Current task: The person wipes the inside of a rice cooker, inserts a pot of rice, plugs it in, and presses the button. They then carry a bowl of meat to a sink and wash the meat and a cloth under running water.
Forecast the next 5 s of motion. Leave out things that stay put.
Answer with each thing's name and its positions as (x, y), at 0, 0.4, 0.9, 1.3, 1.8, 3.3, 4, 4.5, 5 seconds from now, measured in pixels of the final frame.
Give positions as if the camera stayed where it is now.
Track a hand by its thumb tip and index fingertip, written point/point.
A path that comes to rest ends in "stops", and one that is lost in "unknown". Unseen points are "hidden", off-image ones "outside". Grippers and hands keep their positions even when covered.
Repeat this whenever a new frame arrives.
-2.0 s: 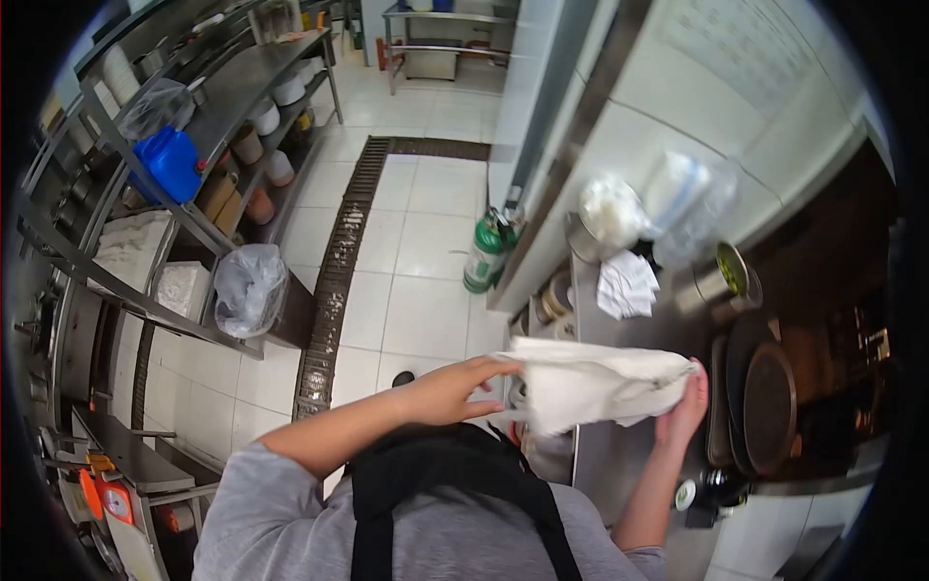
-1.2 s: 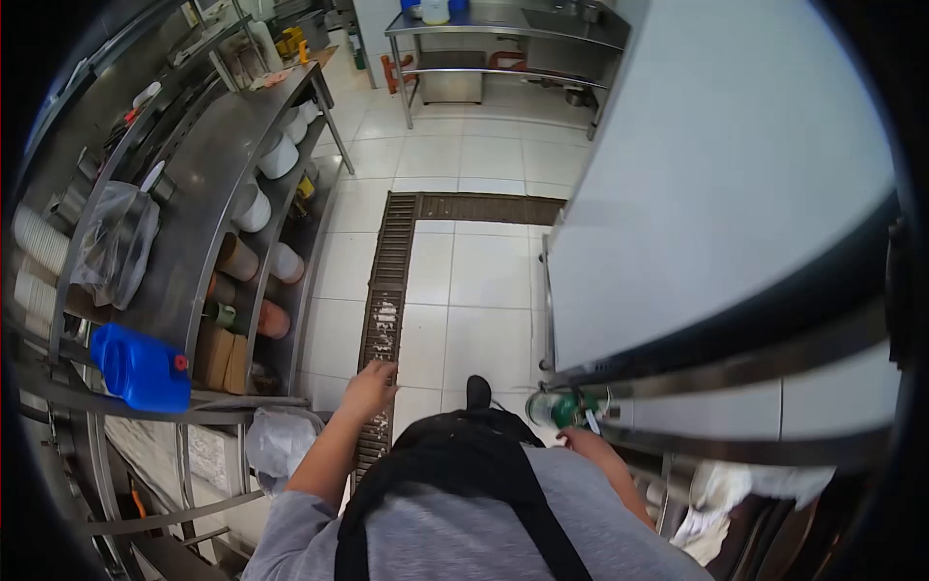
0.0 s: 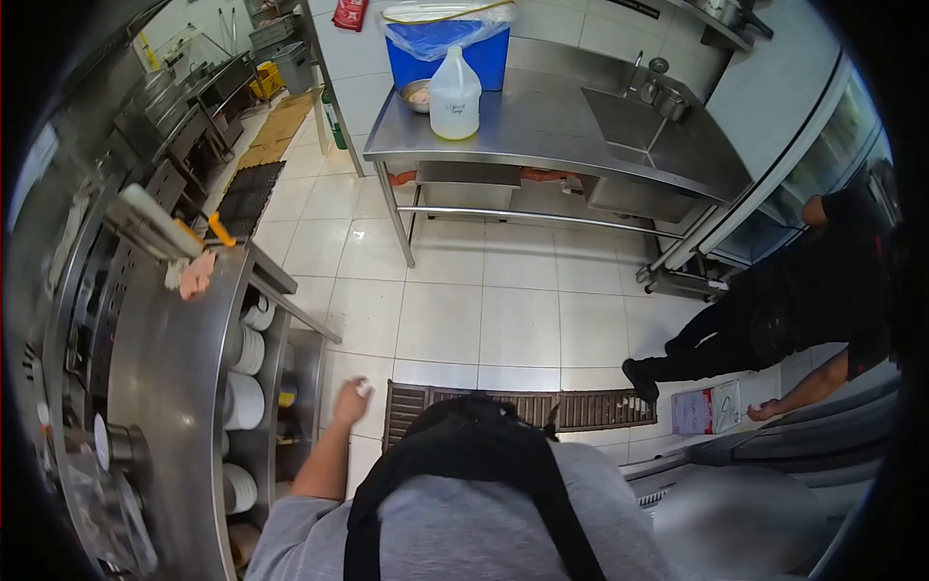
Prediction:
small steel bowl: (417, 96) (417, 96) (423, 90) (384, 94) (369, 149) (626, 128) (615, 117) stops
pink cloth: (420, 96) (420, 96) (425, 96) (385, 99) (365, 157) (613, 149) (600, 154) (605, 163) (617, 148)
left hand: (371, 390)/(363, 378) (399, 189)/(396, 181) (417, 100)/(418, 106) (370, 110)/(375, 111) (353, 173)/(359, 174) (611, 154)/(603, 155) (610, 152)/(604, 154) (601, 159)/(602, 165) (596, 154)/(597, 158)
right hand: (577, 470)/(578, 472) (589, 294)/(588, 298) (573, 319)/(573, 328) (602, 324)/(601, 329) (663, 284)/(661, 287) (636, 106)/(636, 93) (600, 162)/(598, 159) (604, 152)/(605, 153) (623, 129)/(620, 128)

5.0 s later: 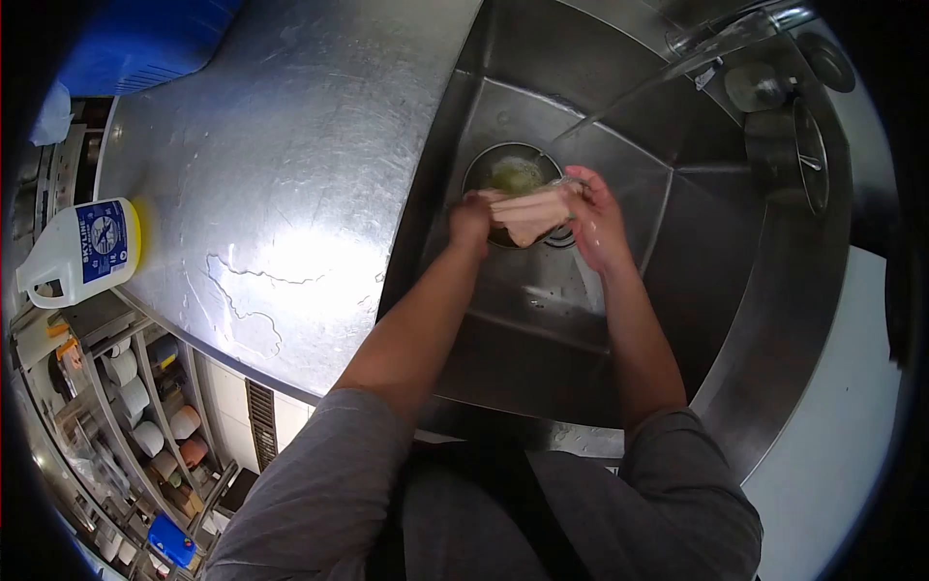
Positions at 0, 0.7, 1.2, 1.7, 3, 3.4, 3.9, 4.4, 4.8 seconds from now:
pink cloth: (528, 212) (510, 217) (507, 207) (509, 213) (473, 224) (472, 227) (491, 219) (536, 243) (522, 233)
green cloth: hidden (516, 252) (516, 240) hidden (501, 216) (506, 211) (514, 204) (537, 208) (524, 190)
left hand: (477, 190)/(485, 193) (503, 192)/(523, 192) (499, 194)/(506, 201) (513, 199)/(521, 203) (487, 200)/(510, 198) (502, 200)/(516, 201) (509, 199)/(516, 204) (522, 183)/(540, 189) (500, 181)/(500, 158)
right hand: (567, 187)/(564, 170) (514, 192)/(514, 204) (511, 189)/(520, 194) (514, 180)/(523, 185) (467, 227)/(485, 247) (463, 232)/(467, 238) (485, 207)/(488, 222) (542, 162)/(536, 177) (547, 205)/(551, 198)

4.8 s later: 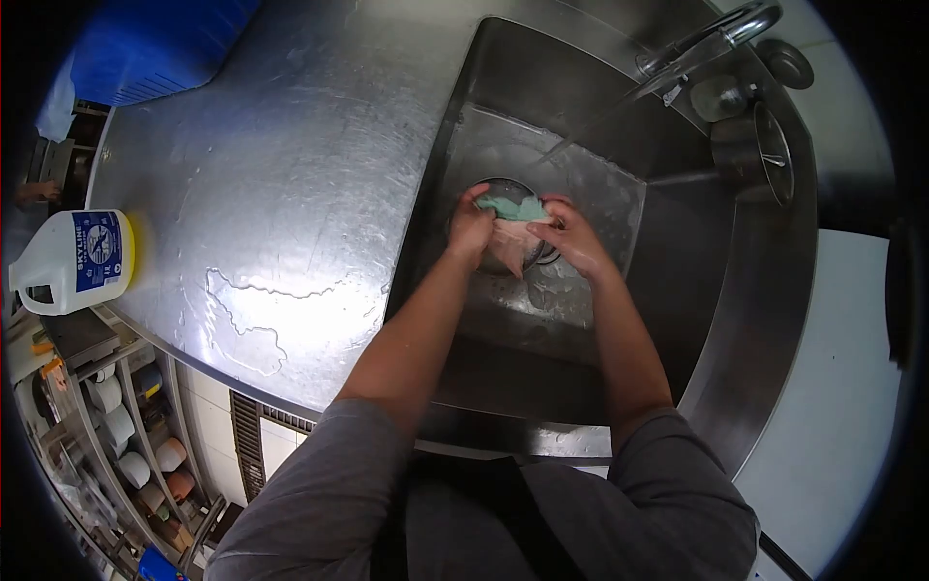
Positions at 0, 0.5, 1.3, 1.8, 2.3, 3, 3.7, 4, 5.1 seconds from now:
pink cloth: (514, 245) (535, 317) stops
green cloth: (512, 208) (620, 274) (596, 272) (604, 134) (582, 146) (628, 179) (610, 137) (643, 72) (642, 140)
left hand: (489, 200)/(489, 179) (567, 308)/(577, 277) (612, 235)/(619, 221) (565, 102)/(593, 110) (547, 123)/(592, 127) (578, 163)/(572, 164) (625, 64)/(643, 79) (595, 73)/(611, 78) (631, 93)/(645, 123)
right hand: (534, 220)/(537, 214) (645, 239)/(636, 235) (652, 198)/(646, 223) (617, 70)/(613, 98) (579, 145)/(603, 182) (685, 157)/(662, 150) (635, 51)/(619, 65) (685, 40)/(670, 74) (654, 53)/(646, 90)

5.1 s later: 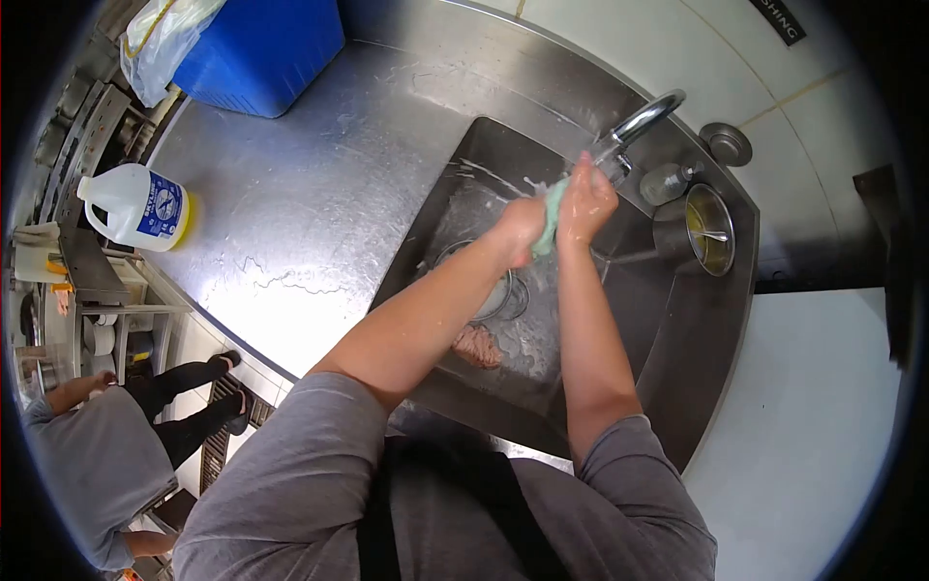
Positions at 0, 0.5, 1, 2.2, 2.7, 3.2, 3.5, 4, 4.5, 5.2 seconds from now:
green cloth: (550, 215) (507, 228) (508, 195) (535, 209) (502, 193) (545, 206) (552, 173) (579, 161) (566, 186) (553, 199)
left hand: (549, 183)/(560, 204) (520, 190)/(538, 199) (502, 173)/(537, 167) (547, 178)/(559, 189) (520, 170)/(539, 184) (519, 185)/(533, 196) (545, 196)/(536, 162) (559, 173)/(561, 179) (538, 147)/(558, 159) (555, 215)/(544, 208)
right hand: (558, 155)/(555, 181) (538, 180)/(533, 205) (575, 148)/(569, 170) (555, 152)/(558, 178) (503, 189)/(514, 201) (572, 142)/(574, 165) (552, 146)/(552, 147) (582, 145)/(583, 144) (581, 143)/(579, 129) (565, 135)/(550, 146)

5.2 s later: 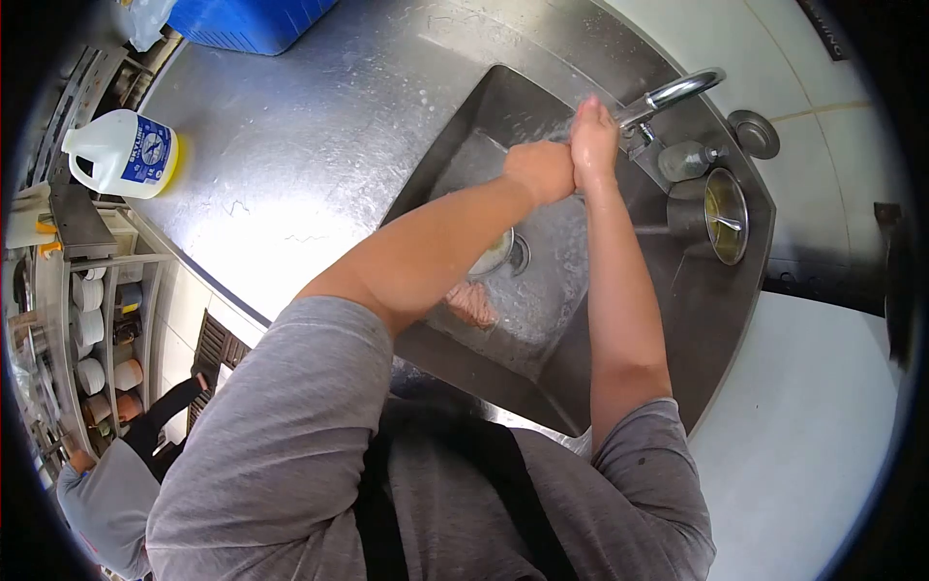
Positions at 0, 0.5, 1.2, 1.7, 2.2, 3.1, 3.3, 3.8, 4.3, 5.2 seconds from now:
pink cloth: (470, 304) (470, 304) (451, 301) (448, 308) (485, 251) (497, 231) (499, 228) (485, 240) stops
green cloth: (572, 157) (573, 157) (368, 259) (362, 269) (364, 259) (611, 167) (602, 155) (590, 179) (549, 173) (570, 155)
left hand: (573, 174)/(560, 165) (575, 175)/(572, 144) (394, 245)/(402, 250) (368, 254)/(389, 266) (365, 246)/(382, 223) (638, 133)/(627, 119) (636, 139)/(630, 127) (611, 167)/(613, 151) (527, 143)/(543, 155) (551, 169)/(552, 154)
right hand: (592, 93)/(574, 102) (599, 108)/(582, 117) (467, 296)/(470, 298) (463, 306)/(459, 305) (512, 220)/(505, 218) (615, 174)/(600, 162) (491, 245)/(506, 242) (544, 241)/(561, 246) (543, 136)/(533, 144) (597, 124)/(589, 121)

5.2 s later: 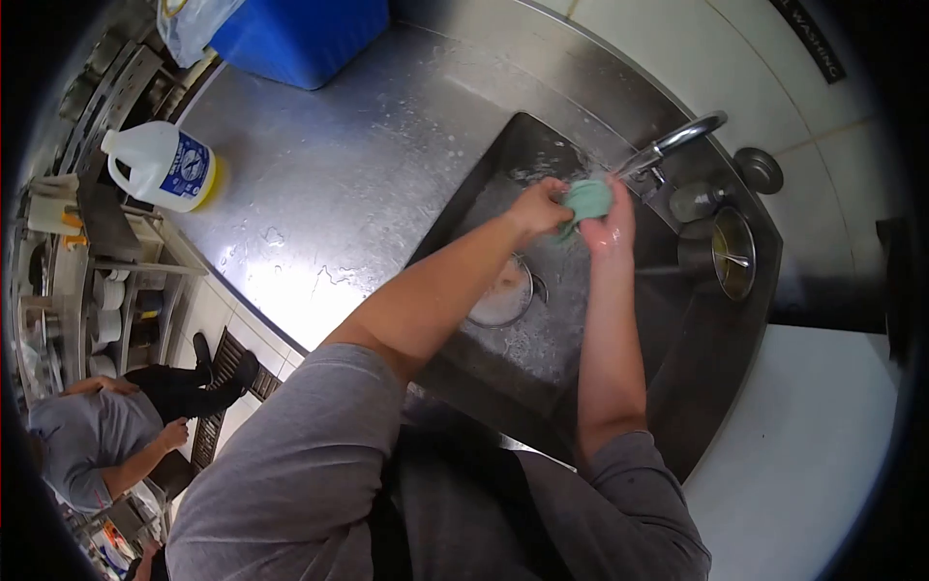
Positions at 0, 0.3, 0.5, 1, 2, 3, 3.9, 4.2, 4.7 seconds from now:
pink cloth: (507, 276) (507, 276) (507, 276) (507, 276) (507, 276) (507, 276) (499, 274) (478, 282) (478, 299)
green cloth: (585, 200) (585, 208) (591, 190) (604, 182) (575, 194) (382, 308) (198, 231) stops
left hand: (568, 214)/(569, 199) (574, 223)/(579, 195) (568, 208)/(571, 190) (585, 164)/(600, 165) (582, 227)/(577, 228) (393, 345)/(387, 293) (258, 281)/(253, 256) (475, 268)/(486, 280) (466, 283)/(479, 285)
right hand: (610, 171)/(603, 168) (603, 187)/(600, 179) (624, 174)/(622, 162) (617, 163)/(613, 165) (569, 146)/(561, 145) (527, 300)/(506, 291) (503, 288)/(510, 291) (474, 281)/(474, 273) (488, 281)/(485, 286)

